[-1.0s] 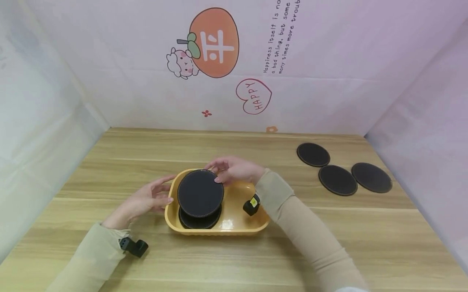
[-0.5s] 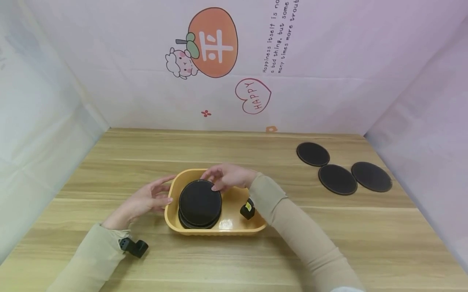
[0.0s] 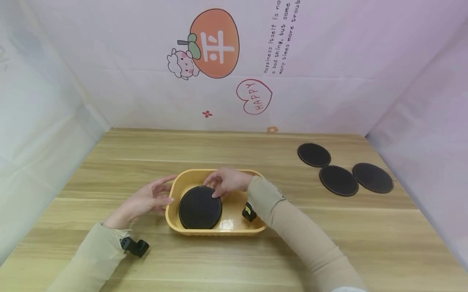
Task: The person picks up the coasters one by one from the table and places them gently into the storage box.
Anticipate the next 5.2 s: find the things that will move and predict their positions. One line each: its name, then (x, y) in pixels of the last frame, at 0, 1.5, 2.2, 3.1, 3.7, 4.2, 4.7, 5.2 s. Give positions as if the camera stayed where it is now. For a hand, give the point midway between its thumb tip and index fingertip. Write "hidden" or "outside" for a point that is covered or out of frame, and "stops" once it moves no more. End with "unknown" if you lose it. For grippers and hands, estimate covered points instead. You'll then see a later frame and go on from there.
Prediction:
right hand: (213, 192) (211, 186) (237, 193) (274, 194) (300, 192) (329, 176) (329, 181) (326, 186)

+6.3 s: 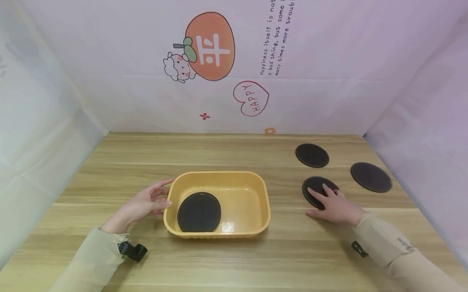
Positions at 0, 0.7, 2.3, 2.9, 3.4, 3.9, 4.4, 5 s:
round black coaster: (322, 193) (316, 198) (317, 203) (317, 208) (308, 198) (297, 189) (288, 174) (260, 164)
right hand: (312, 203) (315, 202) (335, 192) (334, 196) (328, 190) (319, 181) (309, 169) (282, 156)

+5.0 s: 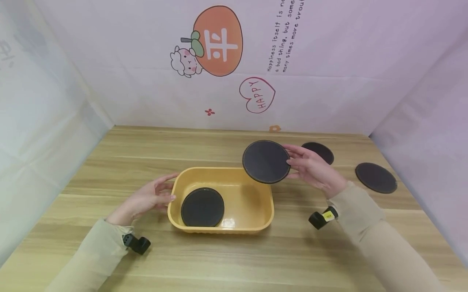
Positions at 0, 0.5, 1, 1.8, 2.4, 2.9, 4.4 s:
round black coaster: (267, 161) (234, 159) (210, 177) (206, 201) (206, 206) stops
right hand: (288, 153) (255, 149) (227, 164) (219, 185) (218, 190) (216, 193) (221, 174)

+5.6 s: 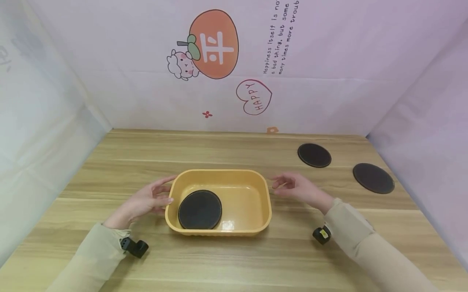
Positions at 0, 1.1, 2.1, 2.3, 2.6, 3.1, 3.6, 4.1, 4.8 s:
round black coaster: (373, 178) (373, 178) (373, 178) (375, 178) (371, 181) (360, 185) (346, 190) (331, 194) (326, 194)
right hand: (277, 187) (333, 184) (363, 176) (362, 177) (356, 182) (347, 190) (334, 199) (321, 207) (324, 195)

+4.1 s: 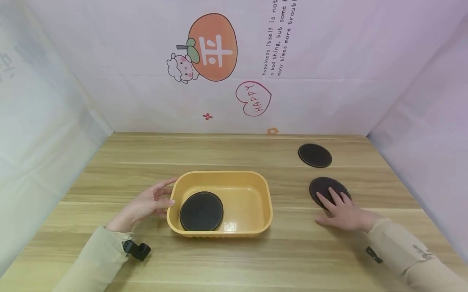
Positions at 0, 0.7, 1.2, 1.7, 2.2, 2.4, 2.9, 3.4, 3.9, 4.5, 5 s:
round black coaster: (330, 194) (326, 195) (325, 194) (328, 198) (323, 202) (321, 202) (314, 205) (307, 193) (299, 177) (251, 168) (212, 183)
right hand: (321, 207) (324, 195) (321, 195) (328, 192) (337, 190) (336, 191) (331, 192) (325, 181) (317, 167) (269, 154) (226, 167)

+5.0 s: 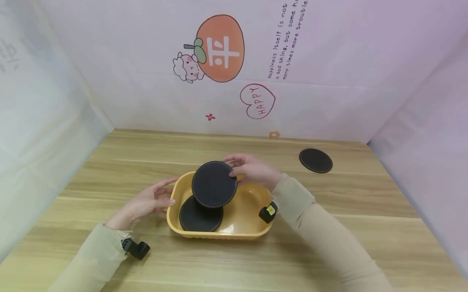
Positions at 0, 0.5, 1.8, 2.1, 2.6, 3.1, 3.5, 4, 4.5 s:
round black coaster: (214, 184) (204, 202) (201, 211) stops
right hand: (229, 169) (216, 186) (216, 192) (216, 188) (219, 181) (232, 185) (250, 190) (270, 192) (282, 192)

